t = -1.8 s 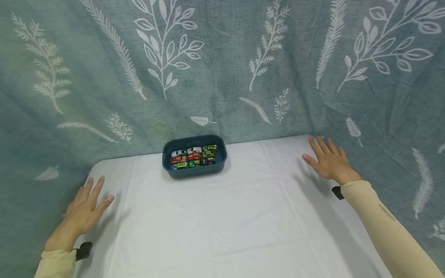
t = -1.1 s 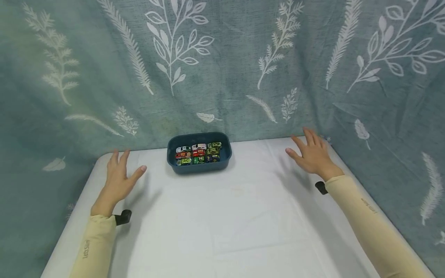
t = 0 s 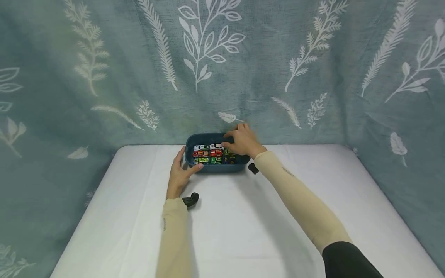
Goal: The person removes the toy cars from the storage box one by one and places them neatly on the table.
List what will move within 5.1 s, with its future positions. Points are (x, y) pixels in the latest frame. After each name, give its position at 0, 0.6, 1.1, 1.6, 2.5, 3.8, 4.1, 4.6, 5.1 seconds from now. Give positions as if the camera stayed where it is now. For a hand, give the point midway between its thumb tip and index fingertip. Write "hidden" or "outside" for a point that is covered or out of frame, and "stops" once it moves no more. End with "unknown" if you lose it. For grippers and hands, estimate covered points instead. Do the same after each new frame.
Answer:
white toy car with dark green markings: (201, 148) (201, 148) (201, 148) (199, 147) (199, 147) (238, 131) (253, 132) (262, 145) (261, 148)
right hand: (228, 141) (211, 143) (209, 147) (207, 146) (210, 149) (247, 134) (262, 136) (270, 145) (268, 147)

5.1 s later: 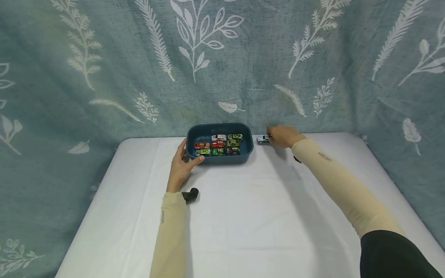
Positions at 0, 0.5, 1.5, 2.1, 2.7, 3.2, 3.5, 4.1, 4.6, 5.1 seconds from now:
right hand: (272, 138) (271, 139) (270, 139) (270, 137) (238, 126) (213, 142) (211, 144) stops

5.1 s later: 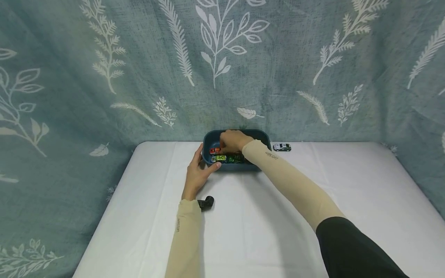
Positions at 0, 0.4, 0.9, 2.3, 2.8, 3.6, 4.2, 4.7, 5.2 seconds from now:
orange-red toy car: (217, 151) (217, 145) (236, 138) (285, 152) stops
right hand: (226, 152) (228, 148) (249, 140) (294, 152) (293, 156) (292, 157) (283, 148) (246, 145) (233, 152)

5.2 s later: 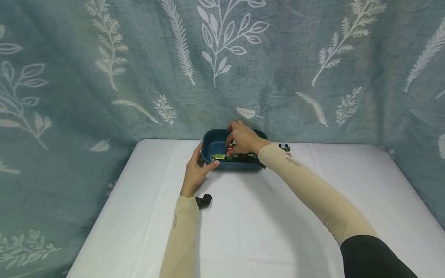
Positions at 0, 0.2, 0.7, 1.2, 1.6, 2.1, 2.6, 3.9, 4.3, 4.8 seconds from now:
lime green and blue toy car: (218, 157) (218, 157) (218, 157) (218, 157) (217, 156) (217, 157) (218, 150) (282, 152) (287, 159) (285, 163)
right hand: (232, 151) (229, 154) (227, 156) (228, 157) (227, 158) (227, 158) (229, 153) (289, 155) (295, 162) (294, 166)

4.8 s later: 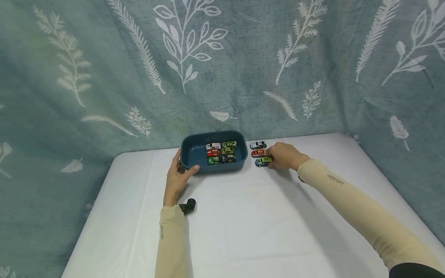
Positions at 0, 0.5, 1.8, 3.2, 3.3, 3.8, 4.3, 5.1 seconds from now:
right hand: (272, 163) (270, 162) (249, 136) (219, 145) (219, 145) (220, 147) (222, 148) (222, 139)

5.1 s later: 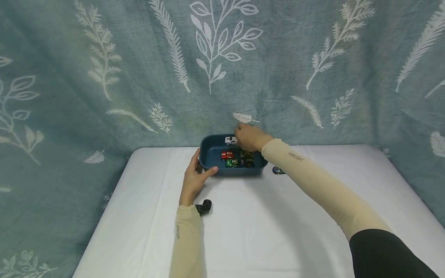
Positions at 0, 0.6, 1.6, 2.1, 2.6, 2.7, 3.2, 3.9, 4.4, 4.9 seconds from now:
white toy car with pink markings: (232, 141) (266, 138) (302, 146) (301, 148) stops
right hand: (242, 141) (273, 139) (309, 145) (308, 147) (307, 149) (307, 149) (299, 146) (243, 147) (236, 152) (236, 154)

